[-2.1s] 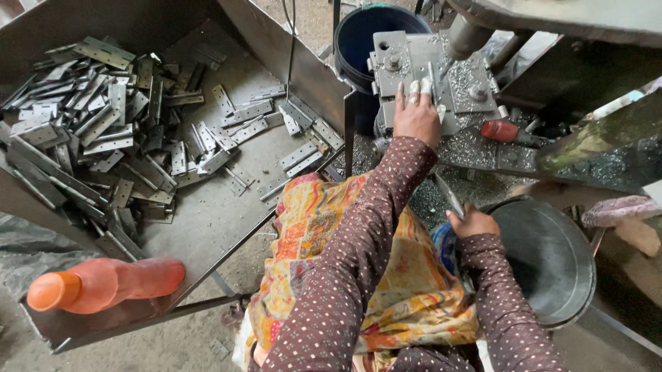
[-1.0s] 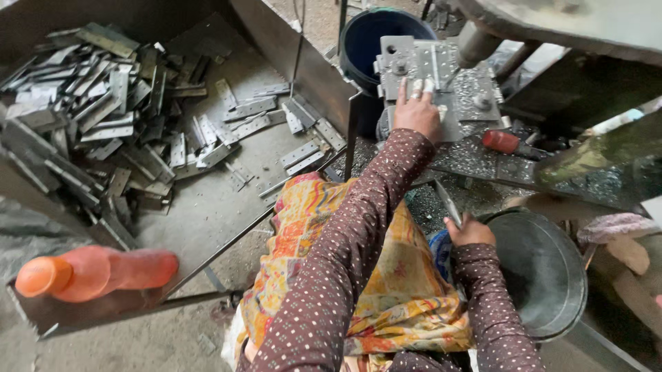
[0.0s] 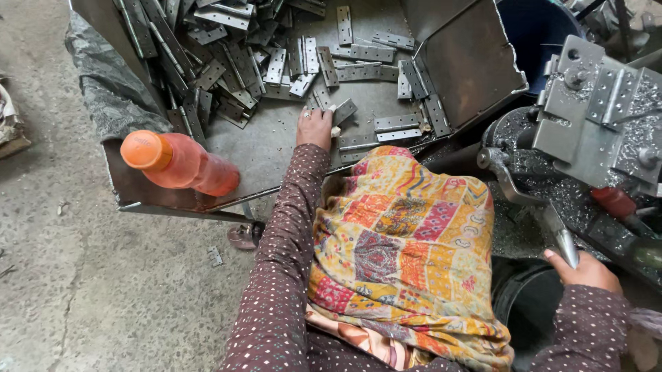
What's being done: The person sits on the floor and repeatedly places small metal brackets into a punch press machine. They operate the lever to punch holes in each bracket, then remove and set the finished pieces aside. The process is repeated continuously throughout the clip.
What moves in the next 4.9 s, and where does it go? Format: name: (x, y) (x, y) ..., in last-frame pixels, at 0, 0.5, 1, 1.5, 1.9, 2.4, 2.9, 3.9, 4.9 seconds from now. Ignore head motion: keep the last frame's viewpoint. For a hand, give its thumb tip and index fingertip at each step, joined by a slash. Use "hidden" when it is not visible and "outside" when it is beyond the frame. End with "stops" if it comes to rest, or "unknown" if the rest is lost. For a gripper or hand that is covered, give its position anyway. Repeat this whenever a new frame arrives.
metal lever handle: (561, 236) (552, 237) (552, 246) (547, 246) (528, 250) (526, 245) (533, 255) (537, 247) (573, 257)
steel hinge: (342, 112) (364, 99) (567, 145) (574, 144) (576, 145) (587, 127) (581, 122) (583, 114) (572, 202)
left hand: (328, 122)/(330, 111) (357, 110)/(347, 85) (571, 173)/(580, 152) (583, 178)/(583, 159) (588, 177)/(587, 158) (585, 165)/(572, 162) (578, 152)/(569, 149) (585, 152)/(568, 153) (610, 212)/(625, 204)
right hand: (549, 255)/(568, 270) (540, 254)/(561, 263) (539, 260)/(557, 269) (535, 261)/(551, 269) (515, 262)/(527, 270) (512, 263)/(523, 274) (521, 267)/(534, 283) (526, 264)/(541, 275) (599, 258)/(612, 264)

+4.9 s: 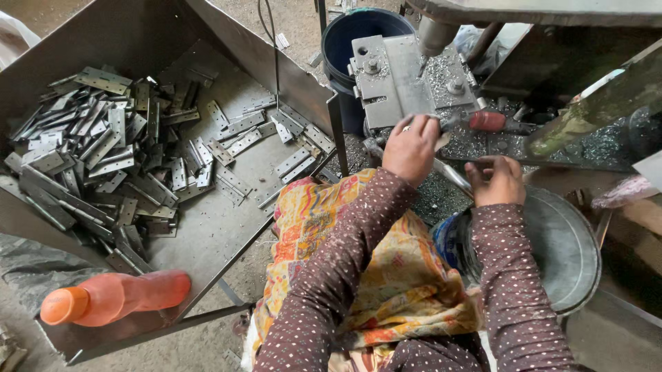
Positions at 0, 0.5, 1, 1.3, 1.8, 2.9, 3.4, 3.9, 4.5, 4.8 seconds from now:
metal lever handle: (453, 177) (455, 174) (455, 176) (452, 176) (445, 185) (444, 185) (445, 189) (440, 194) (442, 176) (450, 170)
steel hinge: (434, 134) (405, 81) (411, 105) (411, 90) (410, 91) (407, 74) (408, 66) (402, 62) (404, 55) (404, 55)
left hand: (431, 134)/(434, 121) (419, 92)/(417, 81) (411, 134)/(403, 124) (417, 116)/(408, 107) (418, 114)/(413, 113) (412, 98)/(406, 98) (409, 104)/(404, 113) (408, 98)/(402, 103) (237, 169)/(222, 162) (200, 181)/(194, 175)
right hand: (467, 166)/(482, 163) (468, 170)/(482, 167) (468, 169)/(481, 166) (463, 172)/(475, 172) (443, 203)/(461, 202) (443, 204)/(464, 204) (441, 208)/(457, 209) (439, 207)/(458, 205) (440, 195)/(462, 190) (450, 192)/(472, 195)

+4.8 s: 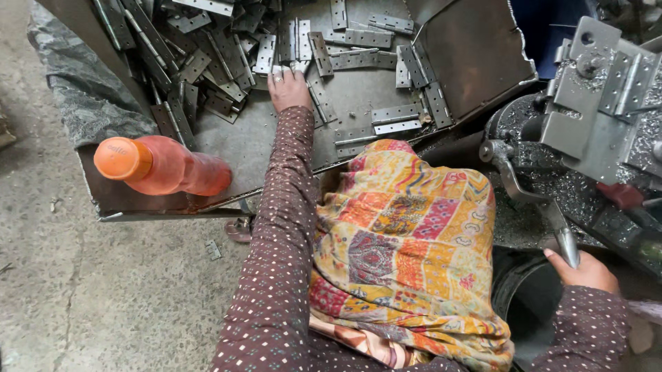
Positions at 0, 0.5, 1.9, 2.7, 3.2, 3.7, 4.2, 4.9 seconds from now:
metal lever handle: (562, 234) (566, 235) (563, 238) (566, 240) (576, 250) (584, 255) (598, 277) (598, 277)
steel hinge: (294, 72) (317, 109) hidden (625, 127) (629, 153) (618, 156) (626, 252) (595, 249)
left hand: (298, 80)/(296, 70) (307, 129)/(294, 108) (564, 142)/(575, 140) (560, 148)/(616, 119) (584, 162)/(608, 150) (576, 168)/(602, 154) (568, 249)/(598, 244) (569, 265)/(570, 240)
right hand: (549, 254)/(564, 268) (550, 252)/(567, 263) (547, 257)/(568, 269) (550, 258)/(569, 269) (562, 261)/(591, 257) (567, 262)/(593, 253) (629, 263)/(604, 247) (610, 255)/(599, 242)

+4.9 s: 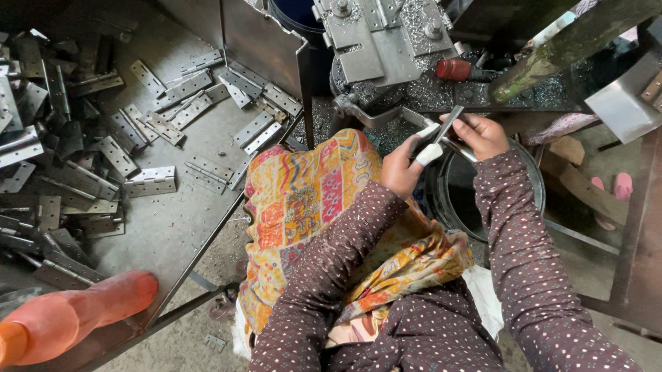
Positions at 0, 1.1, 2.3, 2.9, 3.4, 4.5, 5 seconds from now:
metal lever handle: (458, 148) (453, 139) (423, 147) (427, 148) (423, 141) (430, 137) (440, 137)
steel hinge: (443, 128) (410, 80) (391, 36) (390, 32) (388, 27) (381, 3) (383, 4)
left hand: (432, 154)/(422, 135) (403, 99)/(397, 84) (397, 68)/(390, 50) (397, 56)/(390, 53) (393, 53)/(385, 51) (389, 46)/(384, 59) (390, 48)/(385, 58)
right hand: (455, 125)/(445, 119) (459, 126)/(450, 117) (420, 160)/(441, 160) (427, 166)/(444, 163) (423, 162)/(439, 161) (430, 159)/(450, 156) (439, 145)/(453, 144)

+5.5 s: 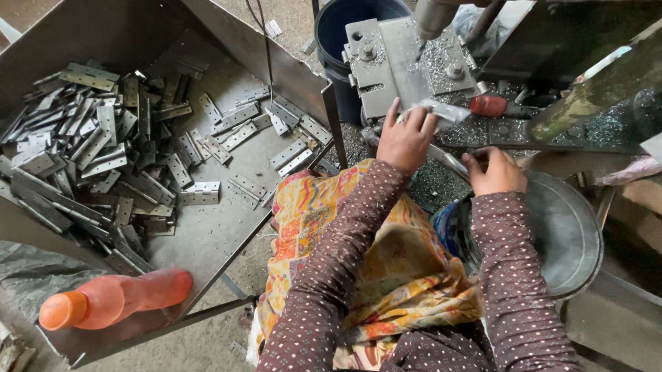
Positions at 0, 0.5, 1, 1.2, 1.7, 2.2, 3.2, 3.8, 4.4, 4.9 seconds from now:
steel hinge: (443, 111) (410, 84) (410, 77) (410, 73) (406, 65) (405, 65) (392, 32) (391, 39) stops
steel hinge: (246, 192) (246, 192) (246, 192) (246, 192) (246, 192) (246, 192) (246, 192) (246, 192) (242, 184) (241, 172)
left hand: (430, 125)/(434, 112) (393, 96)/(389, 73) (414, 106)/(409, 100) (413, 101)/(405, 89) (411, 94)/(404, 88) (407, 110)/(404, 111) (403, 82)/(401, 83) (225, 182)/(223, 175) (223, 173)/(211, 171) (237, 174)/(237, 166)
right hand: (465, 155)/(478, 156) (465, 157)/(478, 158) (464, 156)/(477, 158) (443, 181)/(465, 177) (450, 181)/(471, 179) (448, 188)/(468, 186) (444, 189)/(464, 186) (444, 177)/(468, 184) (444, 176)/(468, 180) (443, 180)/(466, 176)

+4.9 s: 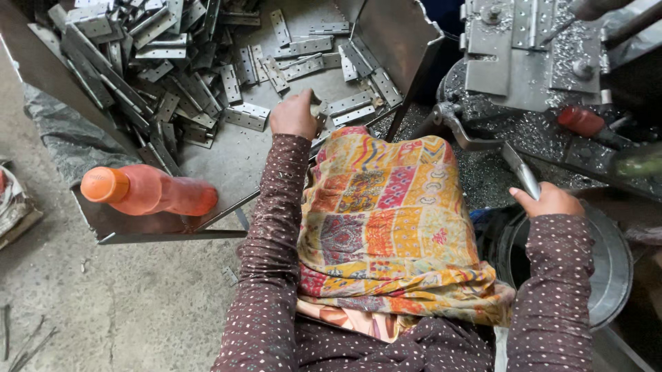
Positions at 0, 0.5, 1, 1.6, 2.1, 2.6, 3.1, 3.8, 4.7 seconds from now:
metal lever handle: (521, 172) (522, 171) (532, 170) (507, 181) (521, 166) (521, 168) (511, 180) (529, 169) (534, 172)
steel hinge: (316, 109) (519, 56) (526, 74) (533, 54) (535, 42) (534, 34) (532, 39) (533, 39) (520, 66)
left hand: (310, 109)/(313, 100) (504, 71)/(501, 48) (511, 112)/(513, 90) (524, 92)/(515, 91) (527, 79)/(515, 88) (524, 70)/(515, 76) (520, 75)/(509, 85) (526, 88)/(515, 89) (505, 85)/(520, 57)
right hand: (513, 191)/(537, 196) (512, 190)/(535, 196) (519, 184)/(548, 193) (502, 195)/(521, 205) (514, 191)/(536, 198) (515, 192)/(536, 199) (506, 196)/(525, 205) (540, 175)/(556, 180) (549, 175)/(569, 173)

